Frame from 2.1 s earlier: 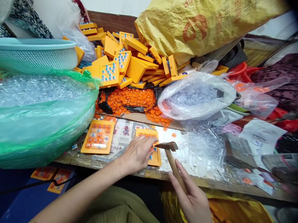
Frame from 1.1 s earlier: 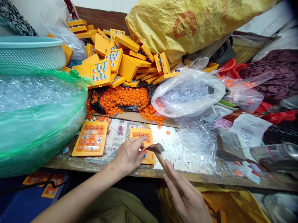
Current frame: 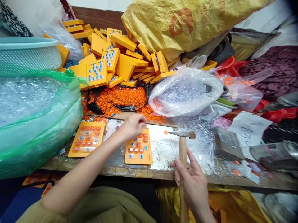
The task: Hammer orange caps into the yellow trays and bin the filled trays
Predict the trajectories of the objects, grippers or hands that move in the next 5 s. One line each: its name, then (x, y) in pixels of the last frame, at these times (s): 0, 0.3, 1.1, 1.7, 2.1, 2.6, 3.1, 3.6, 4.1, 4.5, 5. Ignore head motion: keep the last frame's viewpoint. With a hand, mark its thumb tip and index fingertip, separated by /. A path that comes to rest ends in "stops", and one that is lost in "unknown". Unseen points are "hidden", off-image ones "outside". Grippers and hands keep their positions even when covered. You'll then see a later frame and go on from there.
wooden-handled hammer: (183, 158) (167, 157) (141, 167) (161, 145) (164, 166) stops
yellow tray with orange caps: (138, 147) (138, 147) (138, 147) (138, 146) (137, 148) (135, 155) (129, 154) (128, 154) (128, 160) (129, 161) (132, 166)
left hand: (143, 126)/(146, 128) (119, 146)/(124, 146) (128, 157)/(131, 143) (126, 146)/(124, 135) (139, 139)/(137, 134) (130, 145)/(131, 137) (121, 145)/(123, 138) (123, 152)/(119, 138) (124, 164)/(117, 146) (121, 152)/(121, 142) (123, 151)/(130, 146)
right hand: (177, 158)/(186, 148) (165, 164)/(172, 149) (156, 186)/(152, 166) (162, 151)/(162, 140) (158, 148)/(152, 143) (168, 100)/(167, 98) (166, 104)/(165, 104) (141, 155)/(143, 151) (140, 161)/(147, 154) (189, 136)/(180, 130) (161, 144)/(152, 139)

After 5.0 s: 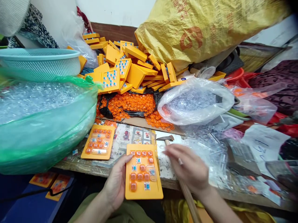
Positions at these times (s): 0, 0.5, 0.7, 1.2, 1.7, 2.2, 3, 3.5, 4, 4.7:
yellow tray with orange caps: (143, 172) (143, 174) (143, 174) (144, 171) (141, 167) (142, 161) (133, 158) (118, 155) (95, 179) (90, 179)
left hand: (134, 155)/(140, 152) (138, 156)/(141, 152) (140, 158)/(141, 151) (144, 159)/(141, 154) (135, 151)/(136, 148) (143, 172)/(141, 148) (142, 172)/(127, 148) (124, 165)/(116, 143) (91, 198)/(101, 154) (80, 166)/(96, 151)
right hand: (172, 152)/(164, 146) (146, 166)/(141, 162) (147, 166)/(141, 161) (145, 162)/(146, 151) (192, 153)/(178, 150) (157, 177)/(157, 178) (142, 172)/(150, 157) (125, 156)/(133, 137) (55, 107)/(58, 106) (97, 177)/(76, 179)

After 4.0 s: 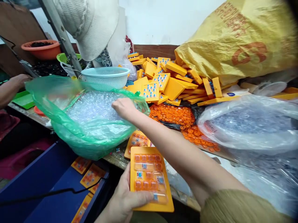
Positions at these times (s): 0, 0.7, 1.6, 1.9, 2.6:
yellow tray with orange caps: (149, 178) (142, 178) (159, 177) stops
left hand: (156, 194)/(146, 158) (134, 163)/(140, 154) (150, 164)/(149, 153) (151, 165)/(149, 152) (151, 167)/(147, 153)
right hand: (111, 110)/(112, 110) (150, 177)/(136, 173) (165, 185)/(151, 173) (165, 181)/(151, 173) (159, 176)/(175, 150)

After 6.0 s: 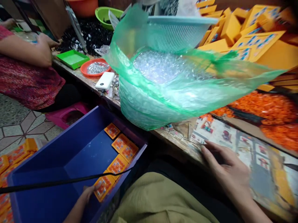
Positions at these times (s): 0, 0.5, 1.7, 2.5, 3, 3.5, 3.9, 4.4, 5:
yellow tray with blue studs: (243, 56) (243, 56) outside outside stops
right hand: (204, 149)/(204, 145) (242, 149)/(227, 144) (280, 135)/(267, 133) outside outside outside (287, 197)/outside outside outside

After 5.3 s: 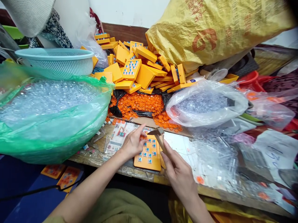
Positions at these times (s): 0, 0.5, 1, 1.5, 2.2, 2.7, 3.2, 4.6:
wooden-handled hammer: (163, 146) (169, 145) (159, 145) (173, 154) (168, 150) (162, 147) (169, 156) hidden
left hand: (144, 140)/(147, 125) (144, 140)/(147, 125) (144, 141)/(146, 123) (118, 125)/(121, 124) (147, 141)/(151, 128) (147, 141)/(146, 126) (122, 127)/(124, 124) (137, 142)/(137, 133)
right hand: (164, 155)/(160, 141) (167, 153)/(165, 138) (165, 155)/(159, 140) (165, 157)/(172, 145) (166, 156)/(166, 143) (166, 156)/(163, 142) (164, 157)/(171, 146) unknown

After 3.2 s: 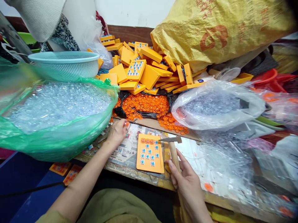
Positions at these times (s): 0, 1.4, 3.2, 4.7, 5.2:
wooden-handled hammer: (175, 160) hidden (189, 164) (174, 158) (171, 158)
left hand: (126, 128)/(128, 125) (141, 144)/(141, 135) (131, 128)/(134, 129) (156, 147)/(159, 133) (156, 149)/(160, 135)

